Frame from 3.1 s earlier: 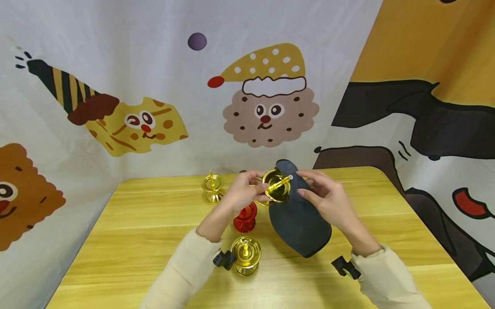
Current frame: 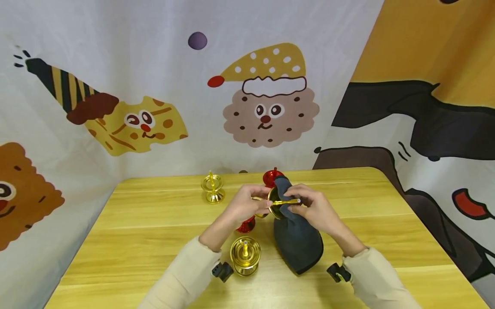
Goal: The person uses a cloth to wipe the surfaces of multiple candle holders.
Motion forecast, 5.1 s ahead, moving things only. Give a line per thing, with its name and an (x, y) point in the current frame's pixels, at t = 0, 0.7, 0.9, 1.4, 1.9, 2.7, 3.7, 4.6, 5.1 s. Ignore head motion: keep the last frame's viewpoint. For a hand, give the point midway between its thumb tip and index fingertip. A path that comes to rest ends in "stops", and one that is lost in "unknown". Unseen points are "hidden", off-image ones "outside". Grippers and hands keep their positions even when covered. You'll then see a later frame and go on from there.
dark gray cloth: (297, 232) (296, 223) (291, 222) (293, 225) (287, 231) (292, 228) (292, 227) (285, 235) (294, 232)
left hand: (276, 199) (270, 197) (268, 197) (271, 201) (268, 196) (272, 199) (269, 197) (265, 197) (268, 202)

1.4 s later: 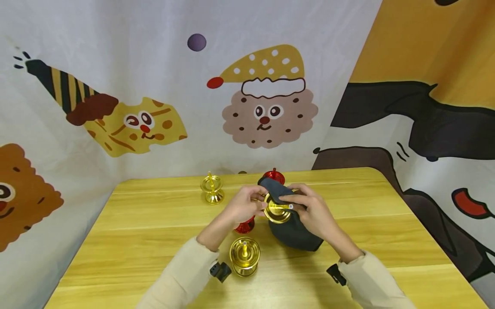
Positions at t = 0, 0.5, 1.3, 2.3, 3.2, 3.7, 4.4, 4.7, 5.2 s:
dark gray cloth: (292, 225) (286, 231) (291, 228) (291, 227) (284, 235) (293, 232) (287, 225) (289, 227) (288, 232)
gold candle holder: (275, 208) (271, 203) (274, 207) (271, 197) (269, 199) (274, 208) (271, 193) stops
left hand: (270, 201) (267, 197) (272, 200) (268, 197) (264, 197) (267, 202) (263, 182) (263, 181) (273, 201)

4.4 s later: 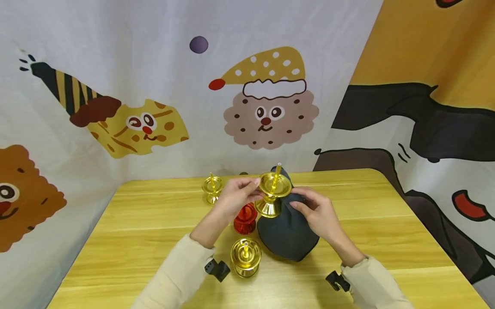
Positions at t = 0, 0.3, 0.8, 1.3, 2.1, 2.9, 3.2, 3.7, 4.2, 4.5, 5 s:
left hand: (264, 183) (264, 181) (274, 202) (274, 207) (272, 207) (271, 203) (270, 203) (273, 204) (269, 205) (269, 203) (265, 194)
right hand: (292, 199) (293, 197) (291, 196) (277, 204) (276, 206) (281, 203) (285, 204) (280, 207) (283, 206) (280, 208) (285, 208)

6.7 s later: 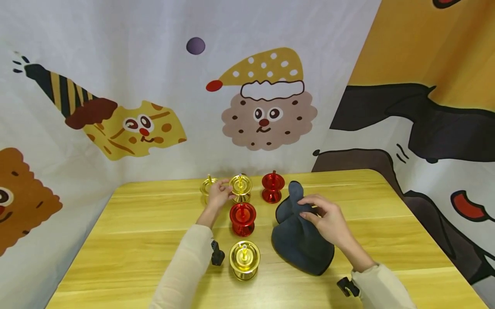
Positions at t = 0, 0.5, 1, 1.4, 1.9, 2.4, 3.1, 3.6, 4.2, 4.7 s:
dark gray cloth: (302, 235) (301, 238) (302, 240) (303, 241) (302, 244) (302, 245) (305, 233) (290, 215) (290, 224) (290, 233)
gold candle holder: (207, 187) (207, 187) (207, 187) (207, 187) (211, 191) (211, 194) (221, 184) (256, 191) (258, 198) (264, 204)
left hand: (234, 183) (232, 187) (227, 188) (208, 191) (202, 191) (205, 192) (219, 180) (253, 184) (262, 192) (266, 197)
right hand: (301, 210) (301, 212) (302, 213) (303, 214) (303, 218) (304, 216) (304, 203) (294, 188) (281, 196) (274, 203)

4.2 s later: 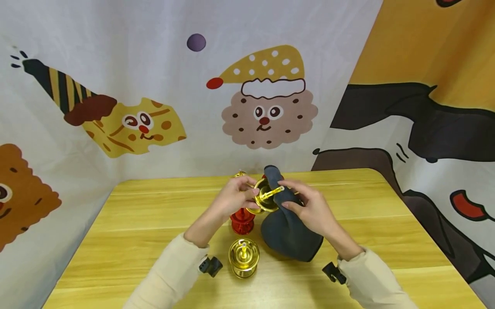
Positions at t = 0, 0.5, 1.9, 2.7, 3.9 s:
dark gray cloth: (290, 223) (291, 232) (295, 232) (292, 237) (280, 225)
gold candle holder: (262, 197) (267, 202) (265, 205) (265, 209) (262, 199)
right hand: (282, 194) (275, 201) (285, 199) (275, 207) (281, 204)

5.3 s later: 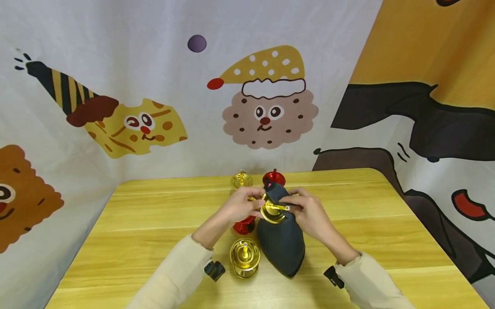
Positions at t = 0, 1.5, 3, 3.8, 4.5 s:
gold candle holder: (271, 209) (269, 210) (269, 206) (265, 199) (268, 204)
left hand: (270, 202) (264, 202) (264, 200) (260, 198) (264, 203)

